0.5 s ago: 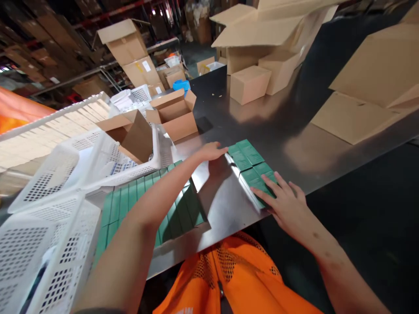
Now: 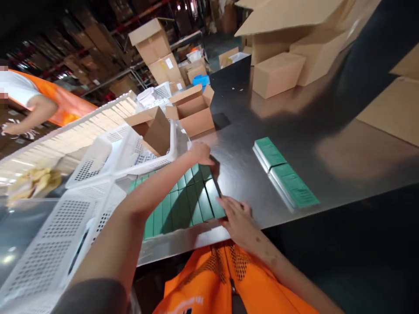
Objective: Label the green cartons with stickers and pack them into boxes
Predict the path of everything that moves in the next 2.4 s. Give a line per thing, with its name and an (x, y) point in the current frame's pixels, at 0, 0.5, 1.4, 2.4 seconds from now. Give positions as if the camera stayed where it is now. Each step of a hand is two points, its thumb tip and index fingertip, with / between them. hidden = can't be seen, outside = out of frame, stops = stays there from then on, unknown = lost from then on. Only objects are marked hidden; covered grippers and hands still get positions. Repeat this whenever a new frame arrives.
block of green cartons: (172, 202) (172, 202) (172, 202) (177, 195)
small bunch of green cartons: (280, 169) (280, 169) (221, 186) hidden
left hand: (219, 162)/(210, 157) (236, 148)/(232, 141) (226, 161)/(222, 156) (119, 197)/(132, 190)
right hand: (230, 216)/(218, 198) (270, 216)/(256, 190) (231, 213)/(225, 201) (216, 171)/(217, 162)

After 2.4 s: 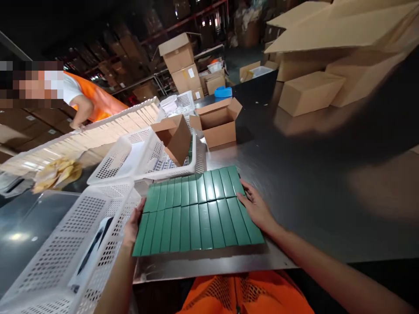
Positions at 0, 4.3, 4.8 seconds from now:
block of green cartons: (191, 209) (262, 201) (262, 201)
left hand: (135, 203)/(146, 195) (190, 255)/(184, 237) (177, 241)/(175, 230)

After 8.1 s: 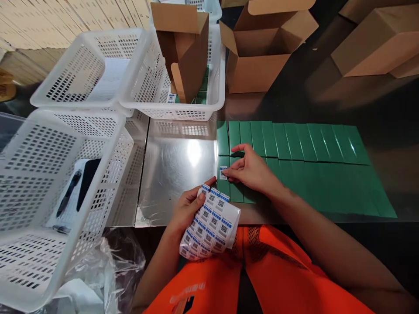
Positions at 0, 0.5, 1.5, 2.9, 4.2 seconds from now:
sheet of QR stickers: (210, 224) (203, 211) (203, 199) (226, 201) (230, 205)
QR sticker: hidden (221, 181) (222, 134) stops
left hand: (205, 193)/(214, 185) (194, 182)/(200, 175) (191, 172)/(197, 169) (214, 174)/(215, 174) (218, 188)/(212, 187)
right hand: (221, 170)/(229, 153) (218, 178)/(219, 181) (223, 135)/(228, 116) (227, 147)/(229, 138) (245, 195)/(241, 178)

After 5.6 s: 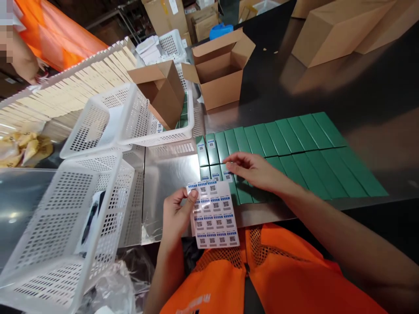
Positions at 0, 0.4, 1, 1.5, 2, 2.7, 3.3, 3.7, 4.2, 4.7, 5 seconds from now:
sheet of QR stickers: (214, 215) (214, 220) (215, 219) (224, 218) (220, 219) (239, 222) (214, 218) (222, 206) (223, 213) (222, 214) (222, 210)
QR sticker: hidden hidden hidden (219, 161) (231, 139) stops
QR sticker: hidden hidden hidden hidden hidden (236, 145) (237, 172) (238, 172) stops
QR sticker: hidden hidden hidden hidden hidden hidden hidden (238, 181) (247, 134) (240, 138) (240, 138)
left hand: (196, 190)/(195, 201) (197, 190)/(193, 204) (195, 191)/(191, 204) (205, 185)/(198, 201) (202, 189)/(196, 203) (227, 203)/(214, 217) (201, 201)/(196, 213) (208, 192)/(202, 207) (210, 191)/(199, 209) stops
right hand: (221, 172)/(222, 167) (221, 140)/(222, 139) (219, 143)/(220, 128) (223, 155)/(225, 154) (230, 139)/(232, 122) (235, 149)/(241, 147) (239, 170)/(238, 152) (236, 188)/(231, 176) (240, 135)/(245, 132) (238, 138)/(240, 121) (230, 152)/(232, 146)

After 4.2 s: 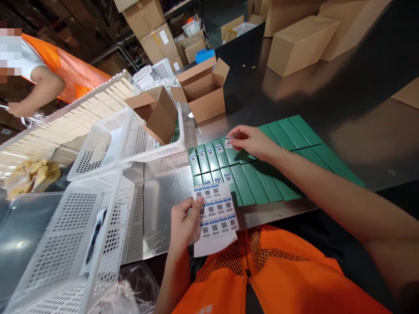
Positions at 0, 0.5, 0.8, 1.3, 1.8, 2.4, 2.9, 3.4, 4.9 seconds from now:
sheet of QR stickers: (215, 218) (213, 219) (213, 215) (212, 218) (215, 218) (221, 218) (225, 197) (207, 198) (216, 192)
QR sticker: hidden hidden hidden (228, 165) (238, 177) hidden hidden (239, 177) (239, 177)
QR sticker: hidden hidden hidden hidden hidden (219, 193) (225, 166) (246, 139) hidden
left hand: (201, 197)/(193, 216) (199, 200)/(193, 218) (197, 198)/(191, 217) (199, 198)/(190, 217) (202, 198)/(193, 217) (210, 196)/(202, 217) (213, 168)/(209, 177) (195, 167)/(194, 174) (213, 174)/(209, 187)
right hand: (223, 145)/(228, 142) (226, 147)/(226, 132) (216, 160)/(219, 154) (227, 165)/(232, 161) (238, 176)/(237, 160) (220, 192)/(219, 190) (229, 165)/(229, 167) (248, 137)/(253, 138) (215, 143)/(224, 143)

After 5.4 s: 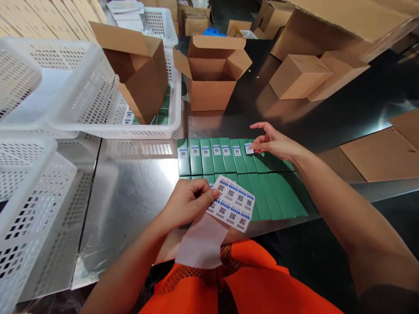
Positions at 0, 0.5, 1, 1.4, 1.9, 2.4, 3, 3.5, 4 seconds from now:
sheet of QR stickers: (219, 216) (220, 216) (222, 212) (205, 213) (207, 221) (217, 226) (222, 222) (220, 233) (222, 229)
QR sticker: hidden hidden (246, 182) (262, 170) (245, 185) stops
QR sticker: hidden hidden hidden hidden hidden hidden (254, 202) (263, 184) (258, 186)
left hand: (219, 190)/(207, 204) (219, 188)/(207, 202) (216, 183)/(201, 198) (207, 180)/(191, 194) (202, 183)/(183, 197) (211, 191)/(194, 204) (218, 193)/(202, 206) (222, 198)/(202, 212) (222, 196)/(205, 209)
right hand: (248, 148)/(251, 131) (243, 151)/(251, 133) (245, 182)/(242, 169) (262, 171)/(263, 169) (245, 184)/(245, 157) (244, 181)/(247, 167) (256, 204)/(257, 203) (258, 181)/(266, 168) (252, 182)/(257, 168)

